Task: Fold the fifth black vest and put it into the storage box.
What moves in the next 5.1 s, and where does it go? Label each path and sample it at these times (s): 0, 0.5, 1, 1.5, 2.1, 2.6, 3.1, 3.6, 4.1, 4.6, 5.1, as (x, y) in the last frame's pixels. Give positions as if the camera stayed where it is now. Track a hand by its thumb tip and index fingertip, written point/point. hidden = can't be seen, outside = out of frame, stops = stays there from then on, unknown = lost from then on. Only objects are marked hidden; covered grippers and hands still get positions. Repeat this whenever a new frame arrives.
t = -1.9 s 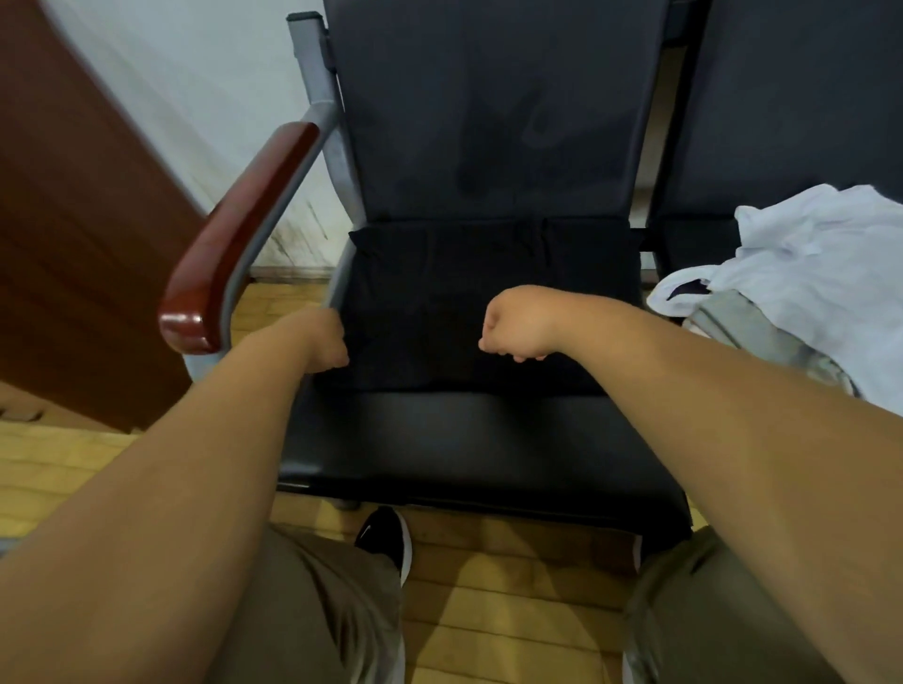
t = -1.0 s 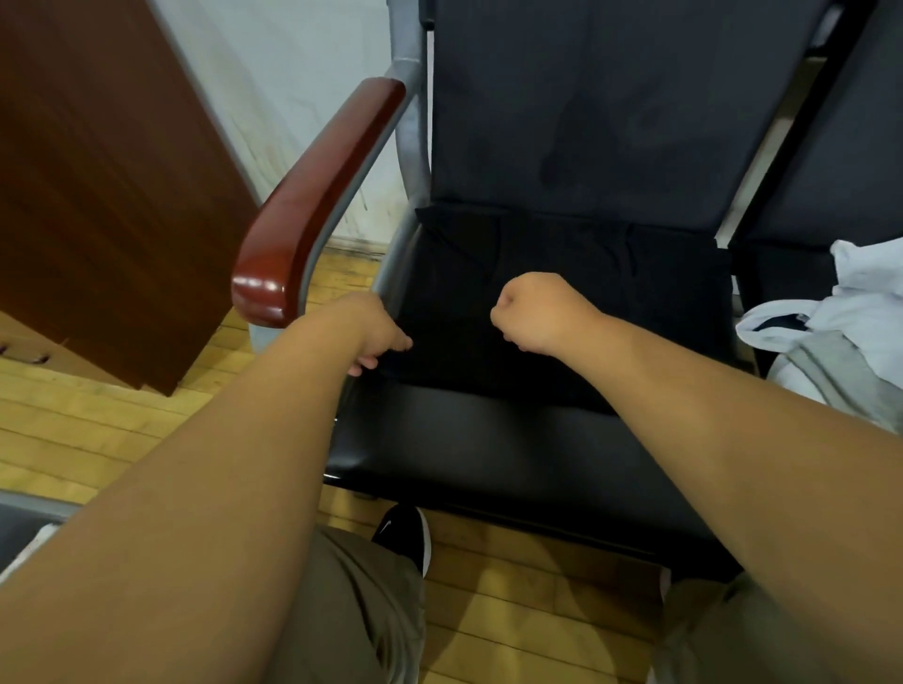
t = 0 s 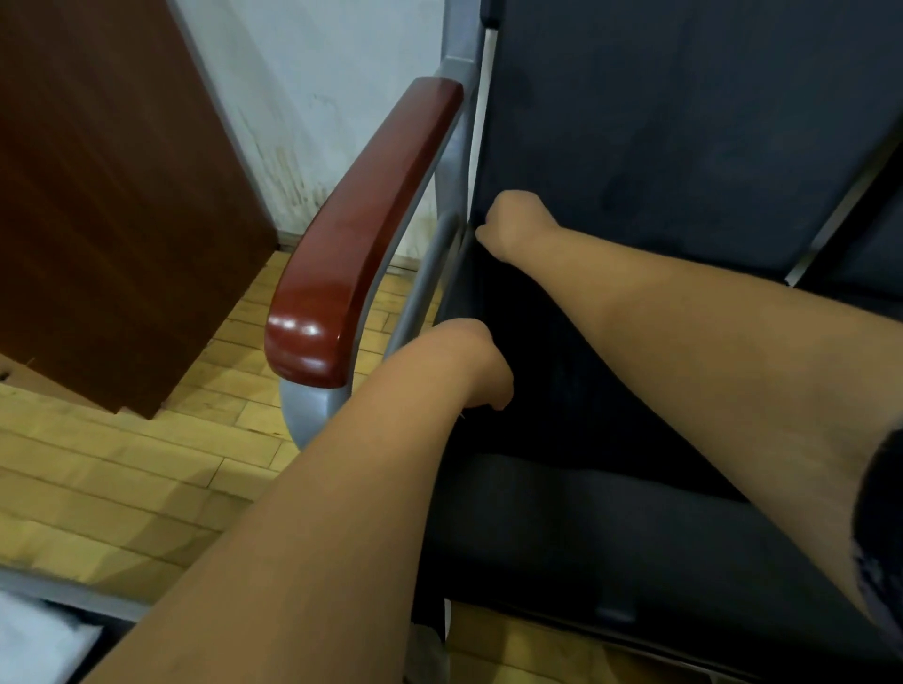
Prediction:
black vest: (600, 360) (705, 369) (730, 373) (739, 369) (722, 371) (697, 333) (640, 365) (637, 363) (637, 363) (672, 406) (685, 427)
left hand: (503, 400)/(487, 386) (669, 427)/(653, 398) (716, 454)/(690, 451) (862, 502)/(871, 479) (893, 499)/(884, 482) (796, 404)/(806, 374) (609, 422)/(578, 379) (636, 437)/(573, 425) (621, 432)/(561, 418) (653, 466)/(642, 453) (750, 442)/(712, 411)
right hand: (480, 225)/(491, 236) (632, 214)/(633, 216) (710, 250)/(696, 251) (823, 292)/(817, 283) (811, 298)/(806, 302) (758, 251)/(772, 226) (641, 237)/(632, 226) (670, 258)/(656, 261) (684, 456)/(702, 458) (782, 514)/(758, 490) (829, 376)/(789, 366)

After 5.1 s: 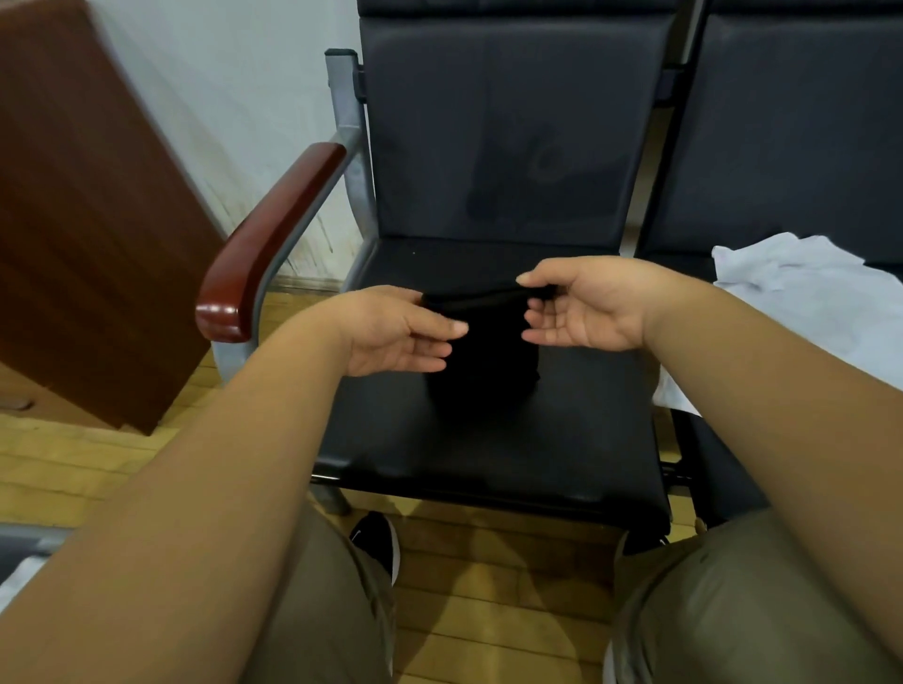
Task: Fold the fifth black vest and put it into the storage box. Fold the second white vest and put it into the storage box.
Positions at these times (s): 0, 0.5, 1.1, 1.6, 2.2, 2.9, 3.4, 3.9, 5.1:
black vest: (484, 346) (480, 338) (481, 345) (483, 333) (445, 322) (71, 467) (17, 648) (135, 666) hidden
left hand: (468, 328)/(465, 321) (459, 300)/(435, 301) (462, 297)/(430, 306) (453, 300)/(451, 286) (401, 293)/(394, 289) outside outside outside (233, 477)/(247, 486)
right hand: (520, 288)/(516, 290) (509, 273)/(522, 275) (489, 308)/(523, 296) (509, 292)/(521, 269) (491, 257)/(502, 251) (11, 397)/(84, 340) outside/(22, 564) (115, 579)/(127, 565) (276, 431)/(266, 445)

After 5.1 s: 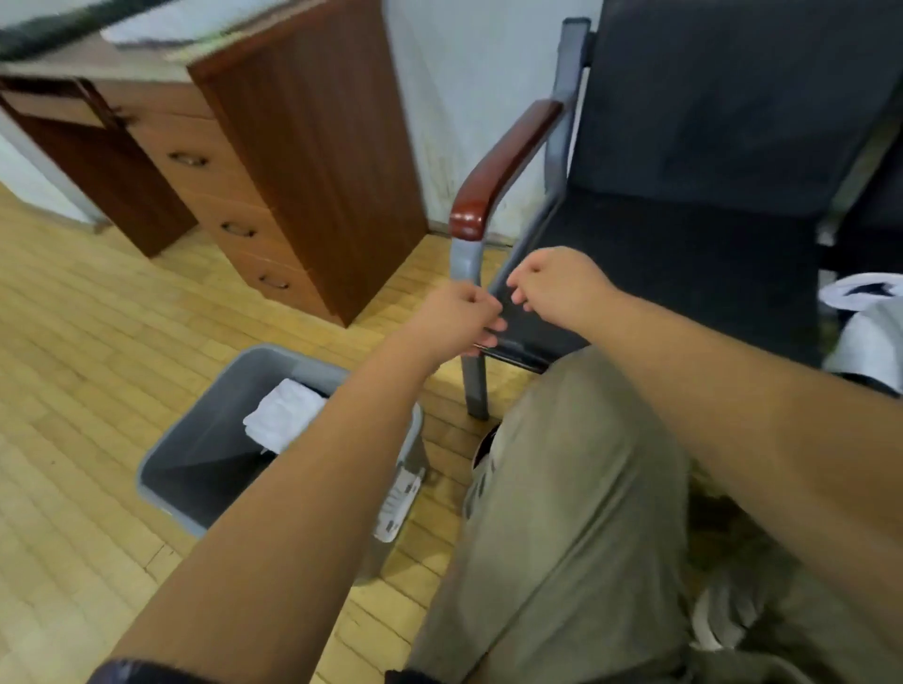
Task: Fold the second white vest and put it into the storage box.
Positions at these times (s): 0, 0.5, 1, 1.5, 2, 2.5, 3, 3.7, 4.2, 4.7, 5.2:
white vest: outside outside outside outside outside outside outside (901, 301) (716, 302) (669, 337) (670, 345)
left hand: (494, 304)/(498, 314) outside outside (902, 394)/outside (901, 405)/outside outside outside (873, 220)/(870, 236) (720, 148)/(717, 157) (757, 225)/(756, 189) (782, 252)/(822, 220)
right hand: (524, 283)/(511, 293) outside outside outside outside outside outside outside outside (817, 218)/(803, 230) (808, 225)/(768, 232)

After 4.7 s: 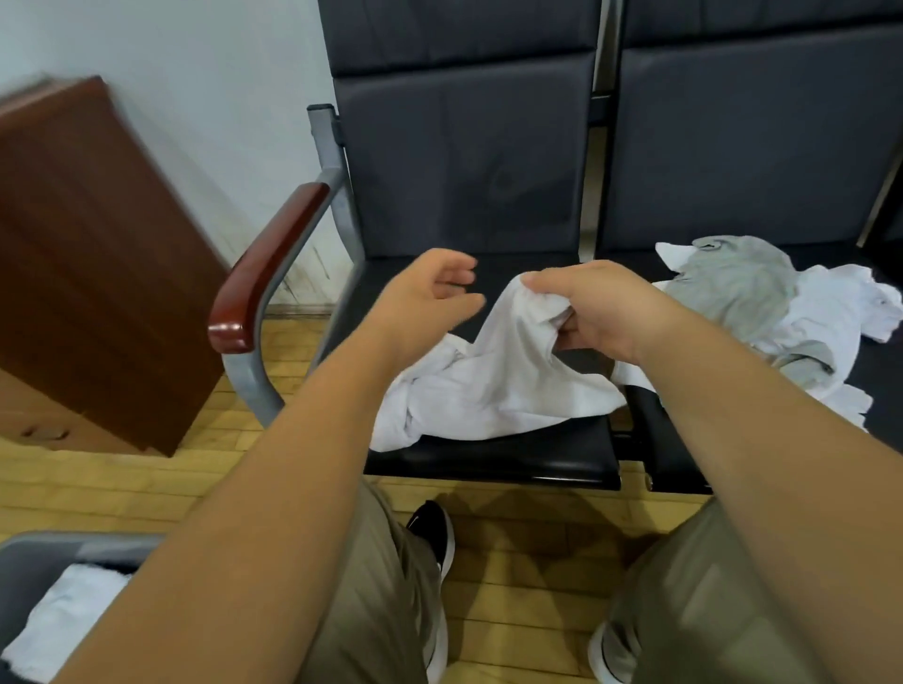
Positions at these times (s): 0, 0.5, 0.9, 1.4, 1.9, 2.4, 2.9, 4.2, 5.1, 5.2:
white vest: (494, 381) (493, 381) (486, 372) (456, 371) (424, 380) (452, 350) (445, 264) (462, 349) (472, 384) (471, 382)
left hand: (478, 300)/(471, 265) (509, 319)/(528, 285) (487, 256)/(489, 265) (388, 233)/(396, 244) (257, 254)/(264, 271) (298, 292)/(303, 305) outside (297, 206)/(296, 211) (358, 240)/(359, 246) (360, 241)/(360, 250)
right hand: (523, 284)/(524, 291) (526, 286)/(502, 295) (531, 252)/(492, 300) (472, 367)/(475, 368) (567, 376)/(580, 393) (650, 279)/(640, 310) outside (618, 186)/(606, 184) (560, 233)/(554, 237) (561, 233)/(556, 238)

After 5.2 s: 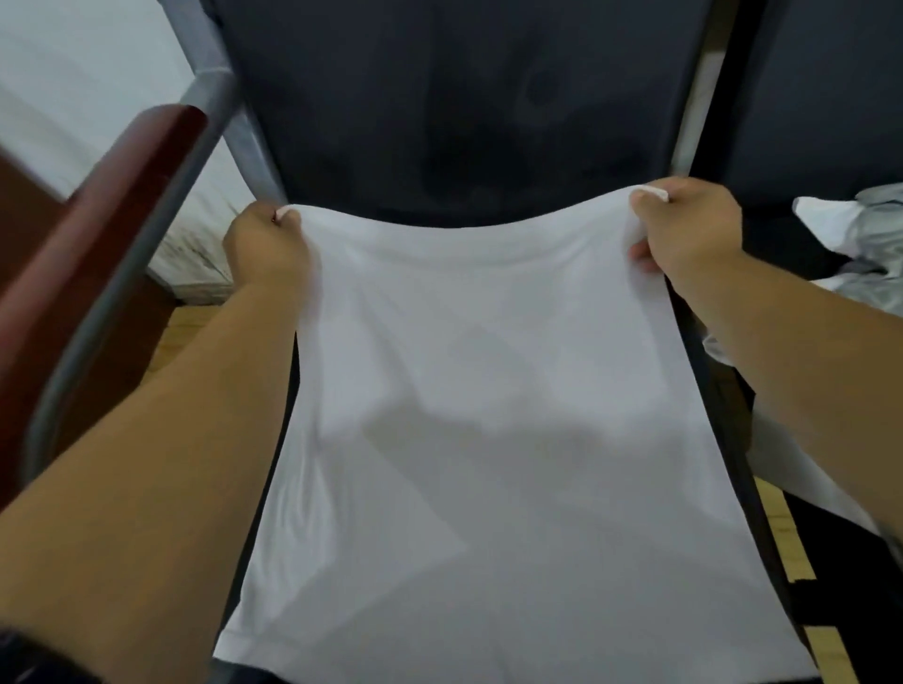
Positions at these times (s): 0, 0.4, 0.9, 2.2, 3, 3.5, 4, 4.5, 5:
white vest: (494, 451) (499, 460) (493, 479) (493, 479) (490, 471) (493, 518) (510, 585) (504, 497) (504, 410)
left hand: (284, 217)/(288, 229) (309, 257)/(284, 251) (305, 444)/(259, 419) outside outside outside outside (388, 560)/(371, 493) (387, 309)/(382, 310)
right hand: (650, 193)/(638, 200) (644, 229)/(654, 201) (681, 374)/(703, 362) outside outside outside outside (671, 509)/(663, 486) (556, 328)/(542, 317)

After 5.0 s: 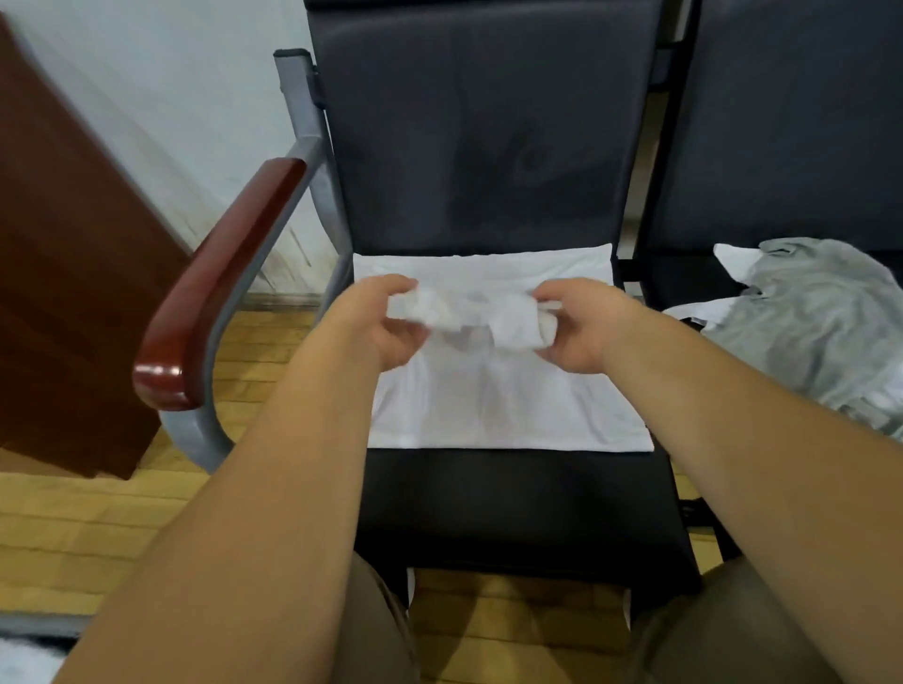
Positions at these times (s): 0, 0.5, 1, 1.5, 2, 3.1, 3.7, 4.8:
white vest: (491, 360) (486, 347) (486, 347) (485, 352) (484, 382) (450, 401) (431, 411) (497, 397)
left hand: (423, 283)/(418, 288) (411, 328)/(398, 334) (346, 381)/(343, 388) (352, 434)/(324, 425) (316, 467)/(307, 459) (330, 463)/(311, 461) (326, 462)/(306, 457) (402, 440)/(401, 405)
right hand: (525, 302)/(518, 299) (547, 319)/(546, 329) (601, 373)/(611, 379) (623, 431)/(640, 412) (642, 475)/(654, 458) (448, 382)/(457, 400) (355, 329)/(367, 335) (422, 258)/(416, 267)

